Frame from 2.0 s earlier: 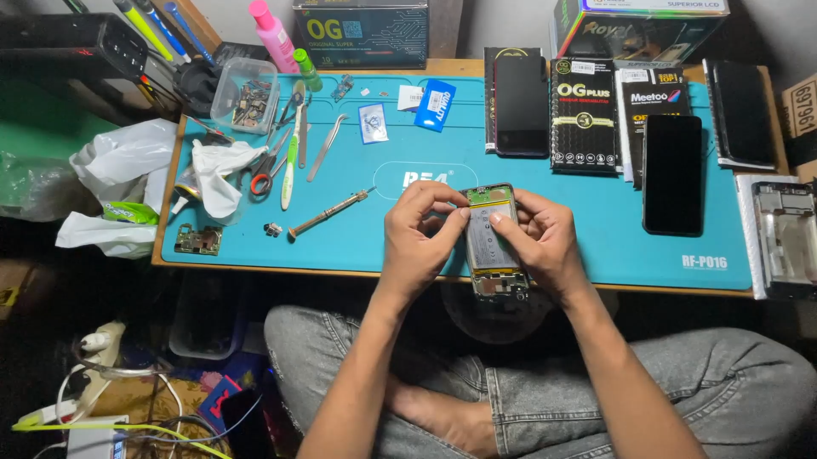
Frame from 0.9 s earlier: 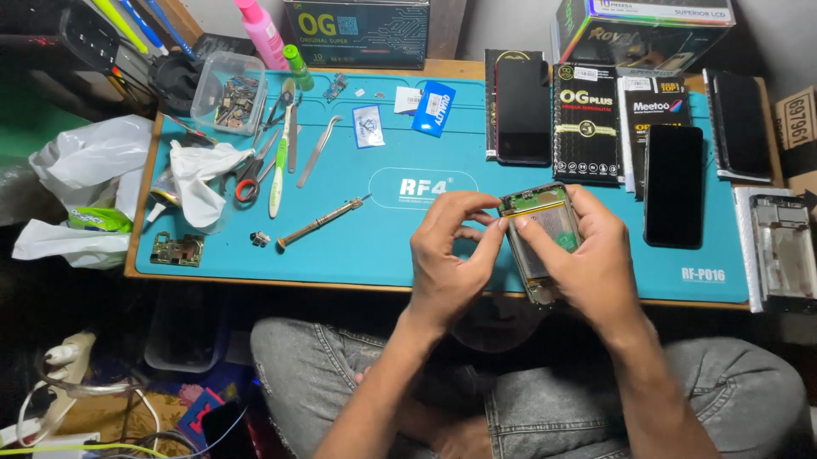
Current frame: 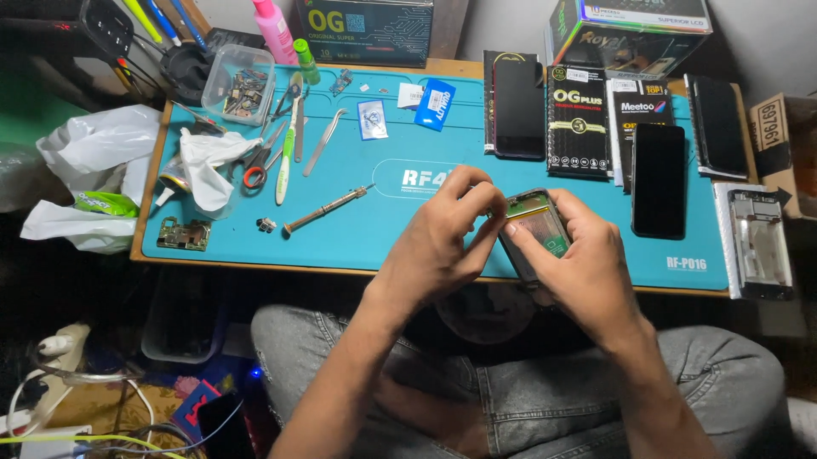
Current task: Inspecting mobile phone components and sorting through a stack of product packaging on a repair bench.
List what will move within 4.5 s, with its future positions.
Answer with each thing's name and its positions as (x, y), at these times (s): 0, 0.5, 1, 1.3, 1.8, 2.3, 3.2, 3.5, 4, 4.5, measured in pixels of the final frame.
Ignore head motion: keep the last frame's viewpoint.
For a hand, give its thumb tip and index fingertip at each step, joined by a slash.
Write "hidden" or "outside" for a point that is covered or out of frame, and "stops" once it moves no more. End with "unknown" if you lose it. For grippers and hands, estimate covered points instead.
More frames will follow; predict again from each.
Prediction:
left hand: (498, 214)/(500, 216) (491, 212)/(493, 193) (517, 215)/(522, 200) (517, 216)/(524, 201) (509, 217)/(516, 202) (509, 217)/(510, 203) (494, 212)/(497, 197) (496, 215)/(505, 189) (497, 225)/(506, 202) (494, 231)/(501, 207)
right hand: (512, 233)/(520, 209) (521, 222)/(528, 212) (533, 214)/(541, 209) (536, 213)/(544, 207) (524, 222)/(538, 208) (520, 218)/(536, 205) (523, 232)/(521, 188) (527, 234)/(525, 176) (526, 245)/(520, 177) (523, 249)/(513, 178)

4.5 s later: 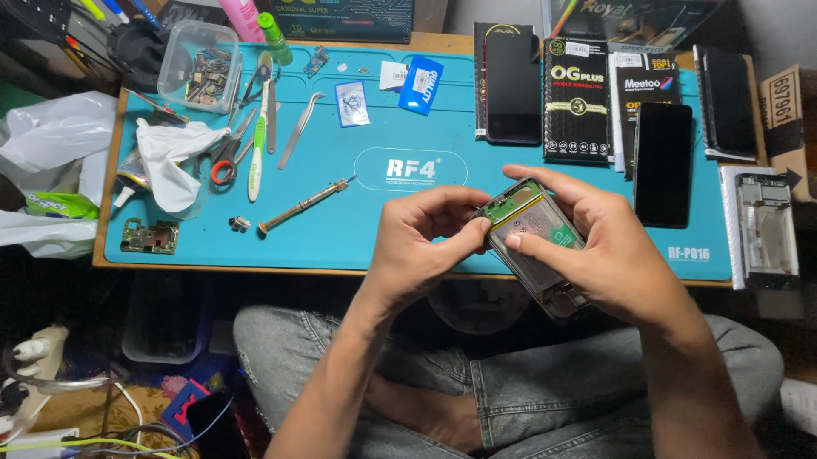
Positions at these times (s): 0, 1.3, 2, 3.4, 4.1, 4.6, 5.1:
opened phone with silver battery and green bottom board: (541, 247) (537, 248) (532, 246) (518, 246) stops
left hand: (484, 230)/(491, 203) (480, 226)/(491, 208) (461, 214)/(474, 198) (475, 225)/(478, 210) (487, 224)/(487, 216) stops
right hand: (516, 250)/(504, 170) (517, 248)/(509, 179) (517, 240)/(515, 174) (502, 233)/(507, 185) (505, 208)/(509, 209) (510, 205)/(510, 209) (506, 198)/(509, 209)

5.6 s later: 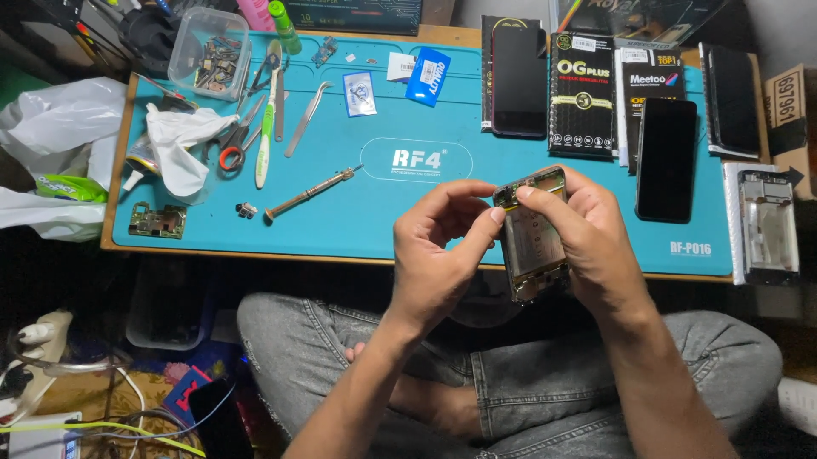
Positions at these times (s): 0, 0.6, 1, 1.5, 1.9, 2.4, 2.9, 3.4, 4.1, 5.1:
opened phone with silver battery and green bottom board: (536, 233) (533, 235) (532, 234) (533, 236) (530, 233) (529, 235) (528, 238) (526, 239) (528, 240) (512, 247)
left hand: (499, 213)/(495, 190) (500, 211)/(496, 187) (497, 209)/(495, 190) (499, 214)/(498, 205) (498, 210)/(499, 206) (494, 212)/(499, 200) (495, 212)/(500, 199) (485, 213)/(498, 193) (490, 216)/(500, 194) (468, 221)/(478, 206)
right hand: (522, 192)/(521, 200) (519, 194)/(521, 196) (516, 195)/(519, 193) (512, 208)/(515, 201) (511, 210)/(515, 201) (513, 209)/(515, 199) (514, 212)/(516, 204) (512, 205)/(513, 199) (511, 207)/(515, 200) (494, 245)/(487, 191)

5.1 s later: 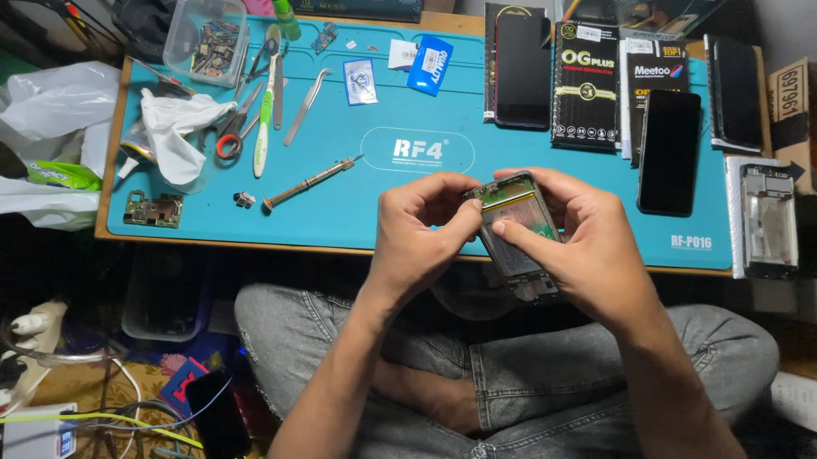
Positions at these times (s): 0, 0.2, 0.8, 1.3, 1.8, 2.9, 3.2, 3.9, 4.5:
opened phone with silver battery and green bottom board: (518, 237) (519, 237) (552, 147) (517, 156) (507, 159) stops
left hand: (474, 211)/(484, 195) (475, 212)/(483, 198) (472, 204)/(476, 206) (503, 240)/(499, 200) (500, 241)/(512, 217) (500, 234)/(516, 216) (493, 219)/(456, 154) (505, 226)/(506, 184) (501, 226)/(504, 183)
right hand: (500, 235)/(494, 179) (500, 237)/(494, 177) (681, 149)/(599, 72) (548, 128)/(505, 104) (535, 129)/(499, 92) (528, 135)/(481, 111) (540, 137)/(508, 86) (542, 141)/(483, 112) (538, 141)/(509, 84)

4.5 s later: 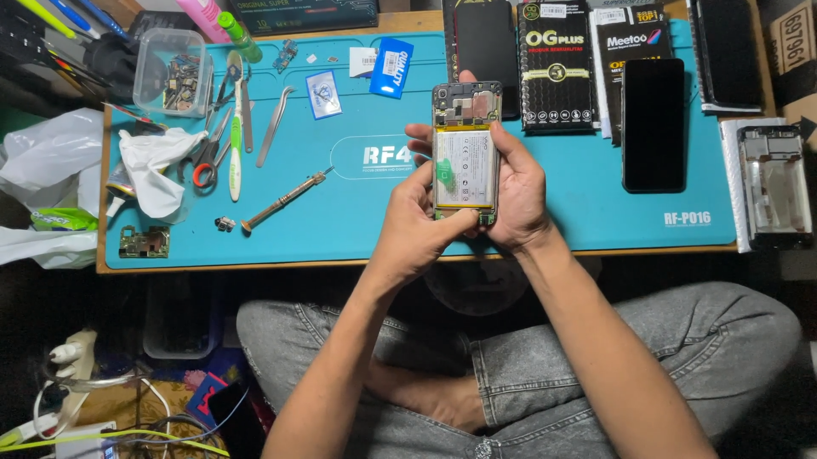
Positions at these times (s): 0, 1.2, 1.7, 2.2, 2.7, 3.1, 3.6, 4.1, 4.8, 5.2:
opened phone with silver battery and green bottom board: (466, 153) (478, 129) (476, 134) (464, 143) (467, 156) (558, 84) (567, 80) (569, 87) stops
opened phone with black screen and grey battery: (654, 125) (654, 125) (654, 125) (654, 125) (654, 125) (654, 125) (654, 125) (667, 120) (705, 116) (520, 146)
left hand: (469, 218)/(469, 174) (436, 184)/(448, 144) (452, 213)/(451, 148) (447, 197)/(446, 159) (460, 201)/(458, 163) (565, 122)/(565, 91) (585, 96)/(558, 77) (537, 155)/(521, 138) (445, 195)/(441, 185) (446, 175)/(441, 167)
right hand: (491, 129)/(458, 76) (472, 146)/(459, 110) (473, 147)/(464, 119) (473, 142)/(465, 107) (513, 154)/(510, 117) (627, 154)/(624, 127) (657, 153)/(652, 133) (651, 140)/(726, 107) (670, 116)/(750, 91) (568, 113)/(499, 125)

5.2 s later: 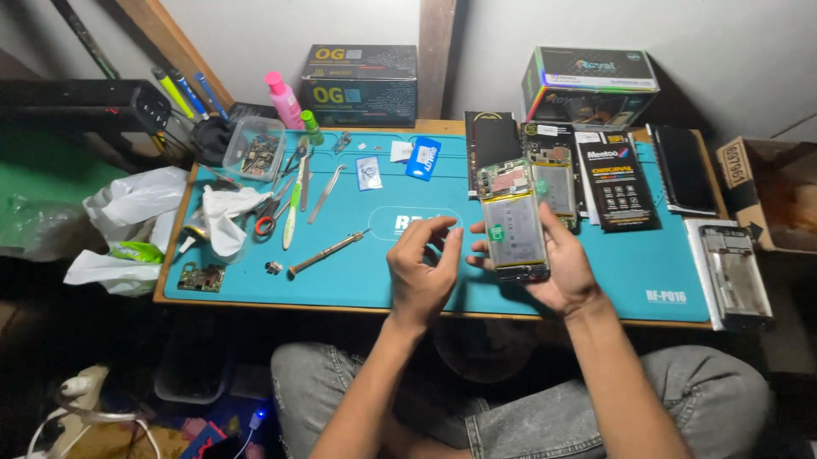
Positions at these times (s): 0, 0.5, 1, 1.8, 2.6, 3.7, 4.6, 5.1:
opened phone with black screen and grey battery: (513, 222) (484, 236) (483, 236) (485, 250) (484, 240) (500, 233) stops
left hand: (458, 228)/(456, 221) (462, 227)/(428, 189) (468, 231)/(462, 212) (475, 245)/(473, 229) (469, 233)/(449, 205) (493, 247)/(474, 224) (481, 245)/(476, 245) (472, 238)/(473, 243)
right hand: (546, 195)/(498, 201) (497, 228)/(478, 212) (484, 236)/(484, 200) (508, 224)/(498, 206) (521, 211)/(488, 192) (533, 200)/(490, 201) stops

